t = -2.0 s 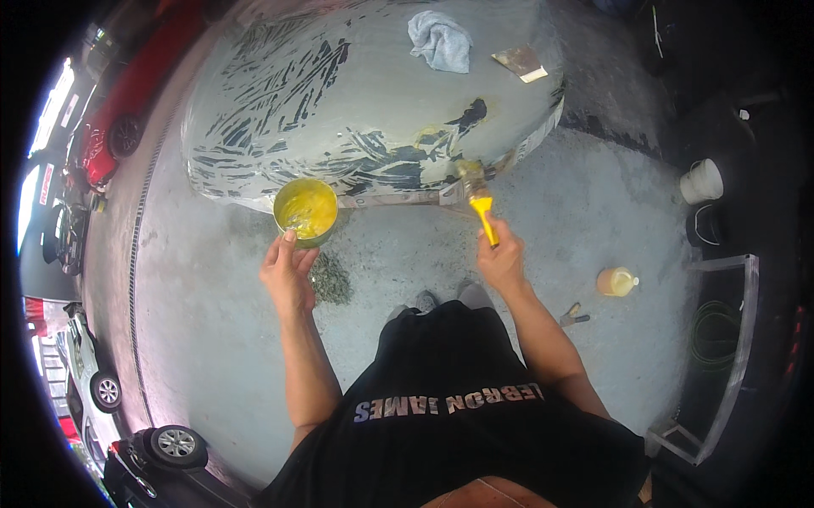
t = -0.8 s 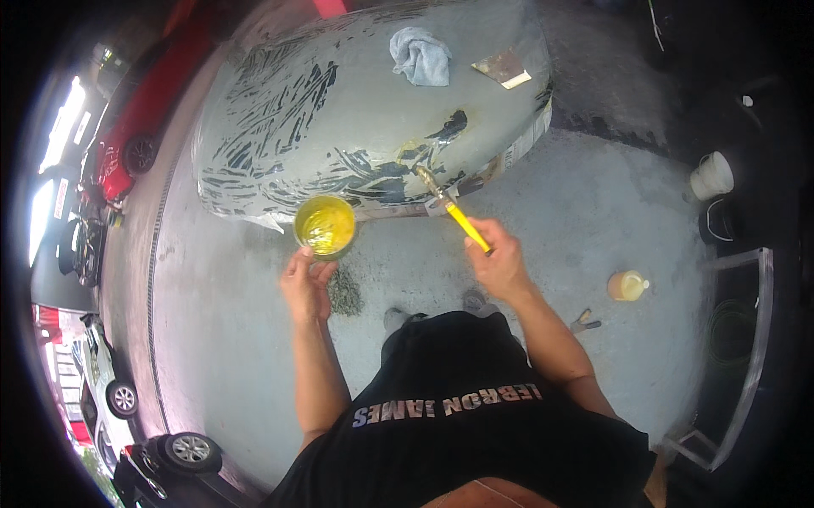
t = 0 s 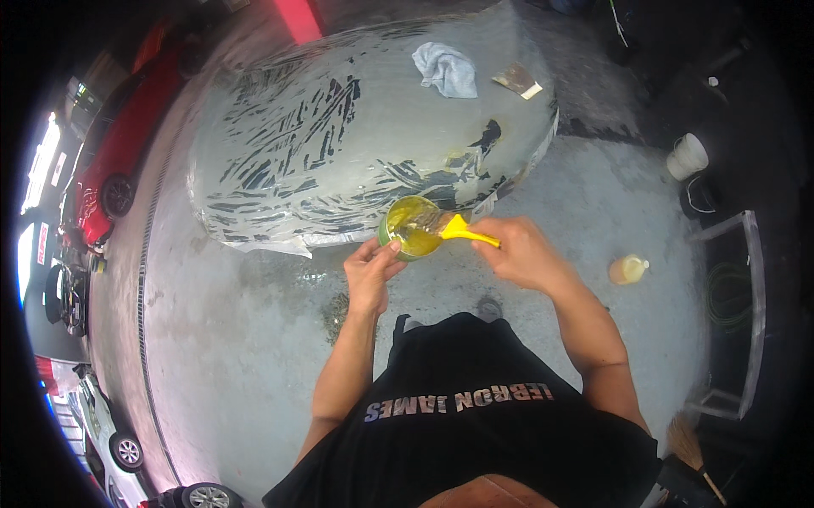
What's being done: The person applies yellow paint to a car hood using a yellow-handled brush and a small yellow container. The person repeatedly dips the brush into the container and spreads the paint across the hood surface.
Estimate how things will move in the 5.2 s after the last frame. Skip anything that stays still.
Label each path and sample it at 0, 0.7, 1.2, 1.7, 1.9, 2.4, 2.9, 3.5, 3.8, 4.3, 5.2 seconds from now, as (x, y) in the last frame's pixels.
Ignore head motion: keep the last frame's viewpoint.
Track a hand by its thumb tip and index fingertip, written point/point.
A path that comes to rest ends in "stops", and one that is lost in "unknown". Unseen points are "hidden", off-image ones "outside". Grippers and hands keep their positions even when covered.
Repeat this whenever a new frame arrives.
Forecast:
yellow-handled paintbrush: (454, 229) (521, 185) (515, 212) (496, 228) (479, 237) (467, 228) (422, 246) (423, 198) (437, 216) (409, 230) (369, 231)
small green can of yellow paint: (411, 227) (403, 220) (368, 223) (368, 225) (368, 229) (377, 244) (405, 239) (338, 239) (297, 273) (283, 284) (332, 246)
left hand: (397, 243)/(392, 235) (388, 238)/(383, 235) (353, 242)/(349, 240) (351, 246)/(349, 243) (349, 248)/(348, 247) (367, 262)/(362, 257) (401, 259)/(393, 247) (329, 256)/(329, 255) (291, 293)/(295, 291) (279, 303)/(286, 300) (326, 265)/(321, 256)
right hand: (480, 249)/(475, 235) (539, 208)/(536, 202) (516, 238)/(519, 229) (499, 253)/(502, 245) (487, 258)/(489, 249) (487, 253)/(486, 239) (447, 261)/(443, 251) (443, 210)/(440, 198) (452, 231)/(444, 221) (426, 241)/(414, 231) (396, 237)/(388, 226)

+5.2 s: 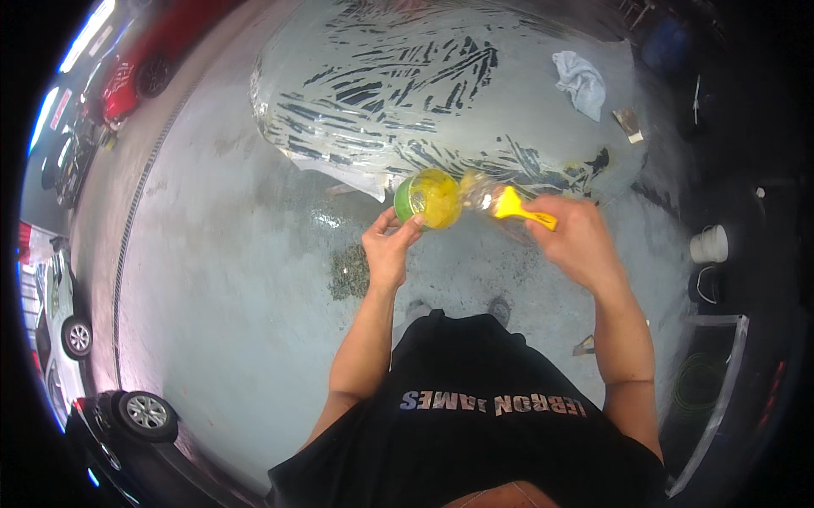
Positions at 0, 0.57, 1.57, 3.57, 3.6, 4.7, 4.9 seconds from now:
yellow-handled paintbrush: (507, 204) (485, 202) (481, 201) (478, 242) (476, 242) (525, 219) (553, 216)
small green can of yellow paint: (429, 199) (445, 189) (317, 213) (333, 234) stops
left hand: (419, 217)/(407, 206) (440, 204)/(423, 196) (307, 230)/(307, 230) (318, 248)/(315, 250) stops
right hand: (535, 222)/(529, 208) (500, 220)/(499, 207) (494, 216)/(493, 207) (478, 261)/(486, 252) (478, 261)/(485, 252) (537, 236)/(542, 228) (562, 235)/(564, 223)

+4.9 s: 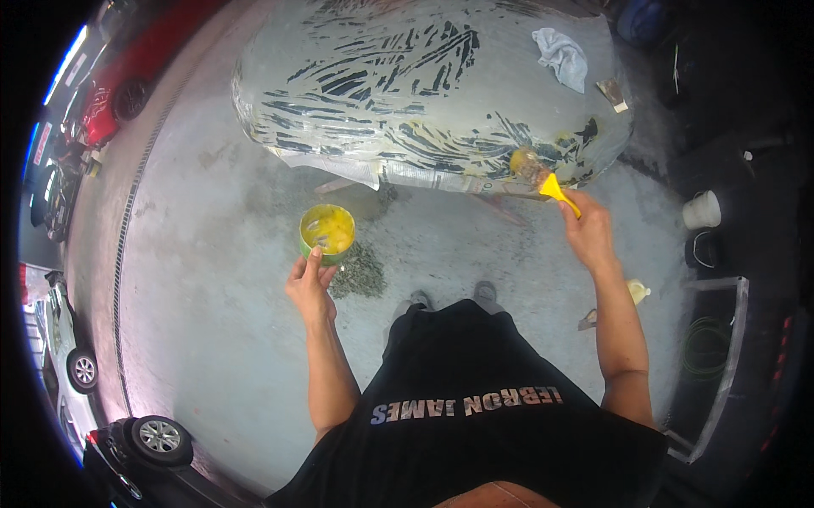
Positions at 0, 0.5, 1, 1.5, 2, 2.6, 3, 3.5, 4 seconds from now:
yellow-handled paintbrush: (549, 187) (547, 190) (545, 184) (565, 163) (551, 153) (586, 158) (559, 170) (574, 166) (562, 190)
small green can of yellow paint: (327, 232) (342, 236) (373, 227) (383, 219) (388, 210) (388, 204) (384, 199) stops
left hand: (315, 248)/(313, 248) (332, 253)/(329, 254) (364, 246)/(357, 246) (374, 239)/(366, 238) (378, 231)/(370, 228) (374, 224)/(367, 222) (370, 217)/(364, 216) (363, 215)/(356, 213) (369, 212)/(360, 210)
right hand: (560, 204)/(561, 192) (567, 214)/(557, 201) (562, 206)/(553, 193) (581, 185)/(573, 167) (566, 172)/(561, 157) (590, 184)/(591, 169) (561, 198)/(565, 183) (565, 194)/(574, 177) (546, 216)/(560, 201)

